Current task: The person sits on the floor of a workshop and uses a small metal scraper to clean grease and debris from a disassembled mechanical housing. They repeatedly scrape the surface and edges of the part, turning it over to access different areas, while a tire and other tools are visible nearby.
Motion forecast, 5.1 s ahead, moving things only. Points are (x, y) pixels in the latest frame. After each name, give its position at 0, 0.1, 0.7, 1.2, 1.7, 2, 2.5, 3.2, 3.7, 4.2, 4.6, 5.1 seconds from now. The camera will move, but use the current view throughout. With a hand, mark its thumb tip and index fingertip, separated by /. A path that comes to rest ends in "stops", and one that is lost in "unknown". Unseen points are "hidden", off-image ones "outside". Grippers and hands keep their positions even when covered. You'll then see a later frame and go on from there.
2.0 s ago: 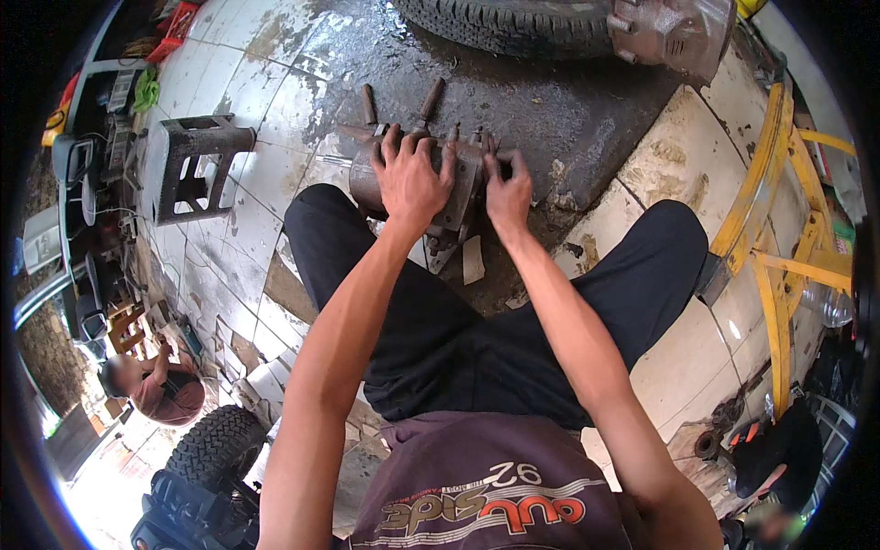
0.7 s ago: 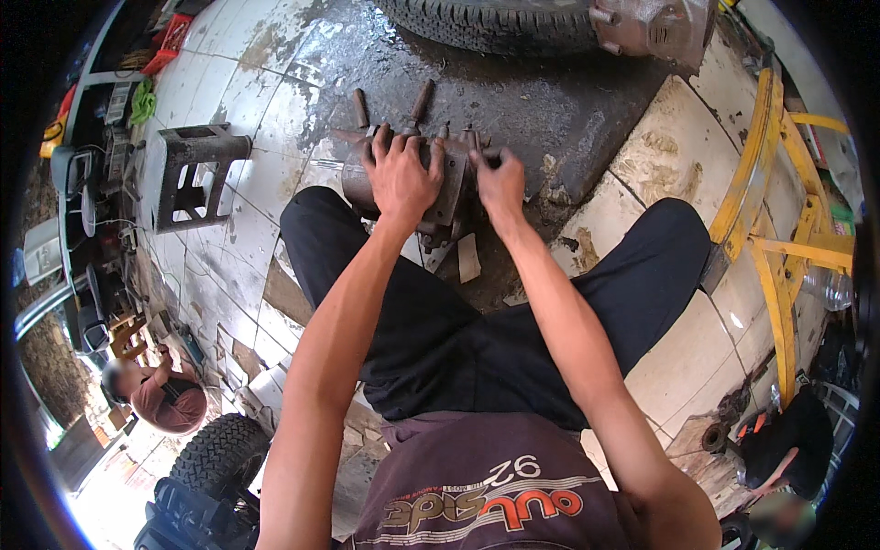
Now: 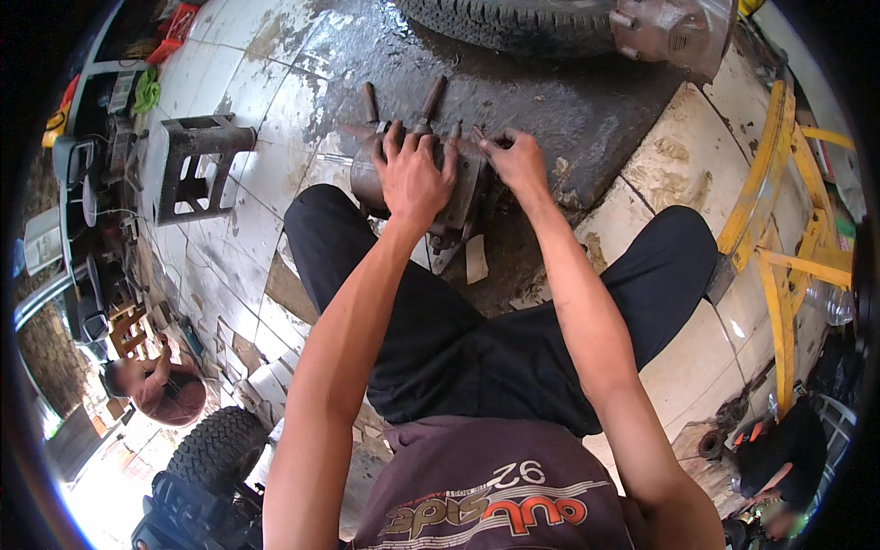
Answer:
small metal scraper: (487, 142) (482, 144) (473, 136) (481, 132) (484, 150) (543, 199) (596, 158) (603, 143) (570, 147) (488, 164) (494, 180) (495, 179)
left hand: (450, 144)/(429, 136) (449, 145)/(427, 139) (453, 149)/(433, 142) (454, 147)/(434, 140) (447, 146)/(431, 140) (460, 143)/(438, 131) (526, 219)/(517, 192) (497, 173)/(490, 136) (511, 219)/(494, 221) (447, 141)/(432, 129) (446, 140)/(435, 135) (452, 139)/(441, 132)
right hand: (482, 141)/(496, 144) (478, 147)/(493, 149) (473, 140)/(485, 140) (479, 138)/(489, 139) (484, 166)/(489, 159) (554, 201)/(564, 194) (603, 165)/(612, 166) (610, 151)/(615, 152) (571, 159)/(575, 149) (487, 172)/(488, 169) (485, 180)/(489, 182) (491, 172)/(494, 172)

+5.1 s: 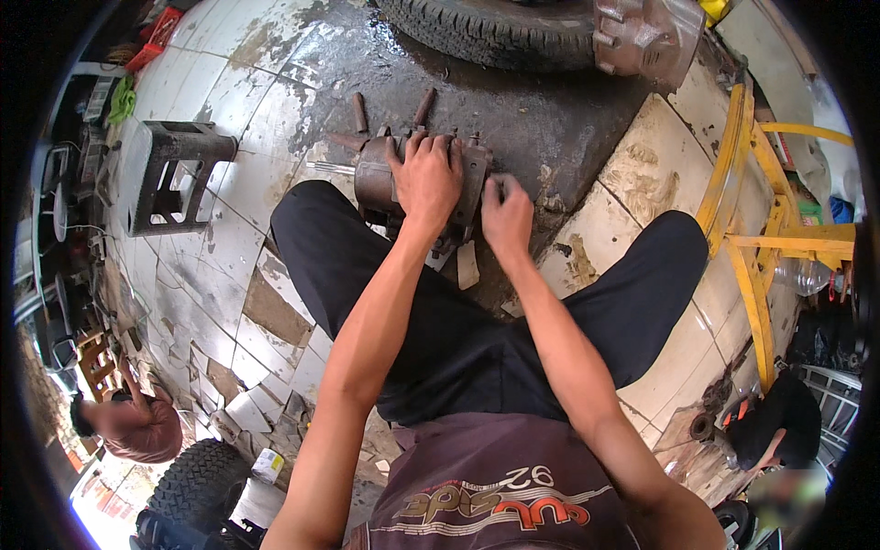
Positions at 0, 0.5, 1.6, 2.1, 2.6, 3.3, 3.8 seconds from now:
right hand: (491, 175)/(492, 176) (483, 191)/(487, 182) (488, 187)/(486, 174) (482, 191)/(482, 176) (479, 195)/(481, 178) (484, 180)/(482, 165) (485, 187)/(480, 168)

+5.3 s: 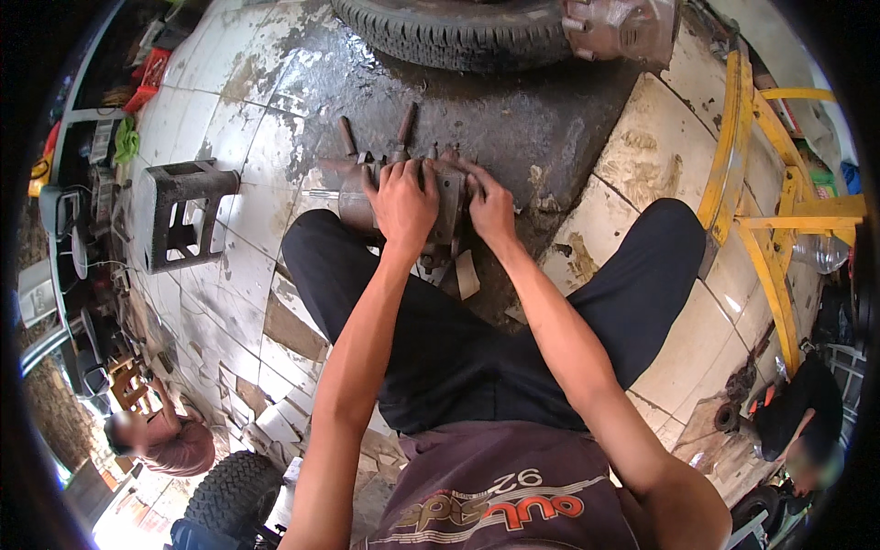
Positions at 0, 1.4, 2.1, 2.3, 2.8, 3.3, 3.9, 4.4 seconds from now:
small metal scraper: (459, 166) (469, 183) (471, 185) (471, 188) (469, 193) (464, 207) (469, 197) (465, 209)
left hand: (425, 165)/(415, 164) (360, 156)/(362, 154) (374, 155)/(365, 158) stops
right hand: (472, 178)/(466, 160) (474, 190)/(469, 175) (470, 191)/(471, 184) (469, 190)/(468, 183) (469, 192)/(468, 184) (466, 207)/(468, 195) (470, 198)/(470, 189) (465, 209)/(467, 193)

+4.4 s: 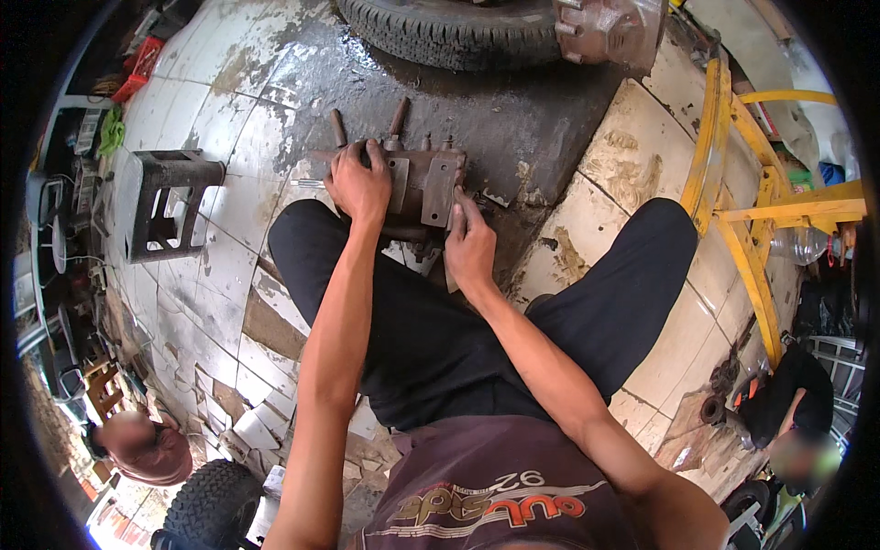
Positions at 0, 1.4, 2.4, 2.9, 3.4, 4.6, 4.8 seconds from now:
small metal scraper: (458, 197) (493, 186) (451, 173) (453, 210) (447, 178) stops
left hand: (374, 143)/(364, 145) (371, 144)/(361, 145) (421, 230)/(429, 158) (420, 226)/(432, 157) (426, 226)/(431, 155) (418, 216)/(428, 147) (419, 216)/(429, 146)
right hand: (459, 196)/(460, 182) (486, 206)/(496, 199) (455, 194)/(462, 189) (456, 212)/(461, 208) (452, 204)/(456, 195) (449, 203)/(454, 202) (454, 198)/(459, 197)

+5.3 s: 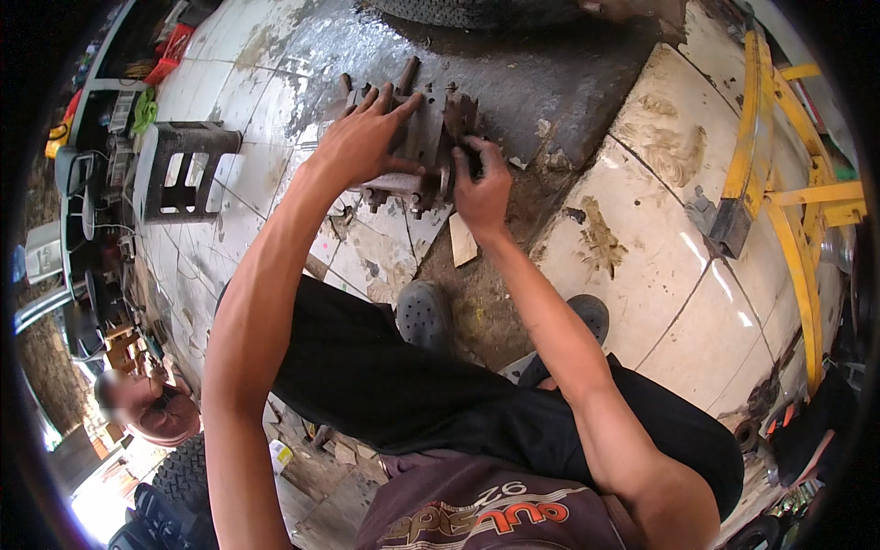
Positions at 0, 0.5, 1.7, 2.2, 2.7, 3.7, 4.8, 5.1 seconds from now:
small metal scraper: (455, 131) (460, 168) hidden (454, 189) (458, 183) (462, 162) (458, 163) (452, 177)
left hand: (415, 171)/(417, 90) (402, 161)/(412, 93) (363, 152)/(357, 108) (371, 153)/(367, 108) (377, 153)/(372, 108) (378, 159)/(374, 112) (373, 161)/(374, 114) (372, 163)/(374, 114)
right hand: (462, 151)/(470, 144) (459, 181)/(466, 164) (482, 178)/(460, 165) (480, 198)/(454, 184) (479, 193)/(457, 174) stops

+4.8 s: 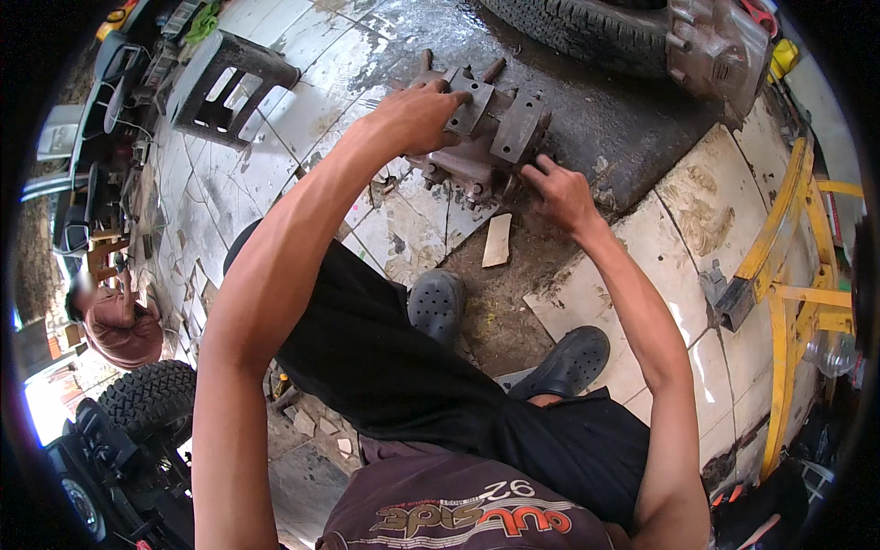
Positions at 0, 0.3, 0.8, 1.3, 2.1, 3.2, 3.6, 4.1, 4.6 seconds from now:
small metal scraper: (524, 170) (514, 182) (516, 180) (525, 172) (393, 49) (368, 152) (356, 166) (349, 113) (374, 149)
rusty metal gearbox housing: (481, 135) (481, 135) (481, 135) (481, 135) (481, 135) (481, 135) (481, 135) (481, 135) (449, 136)
left hand: (450, 139)/(465, 96) (449, 141)/(466, 96) (451, 145)/(464, 99) (451, 147)/(467, 101) (409, 52)/(411, 68) (382, 147)/(375, 153) (350, 163)/(365, 172) (332, 98)/(328, 118) (379, 147)/(376, 149)
right hand: (534, 194)/(514, 176) (533, 201)/(516, 179) (534, 192)/(512, 174) (536, 198)/(517, 175) (412, 56)/(411, 45) (487, 86)/(502, 82) (474, 75)/(506, 75) (467, 78)/(499, 78) (487, 83)/(519, 85)

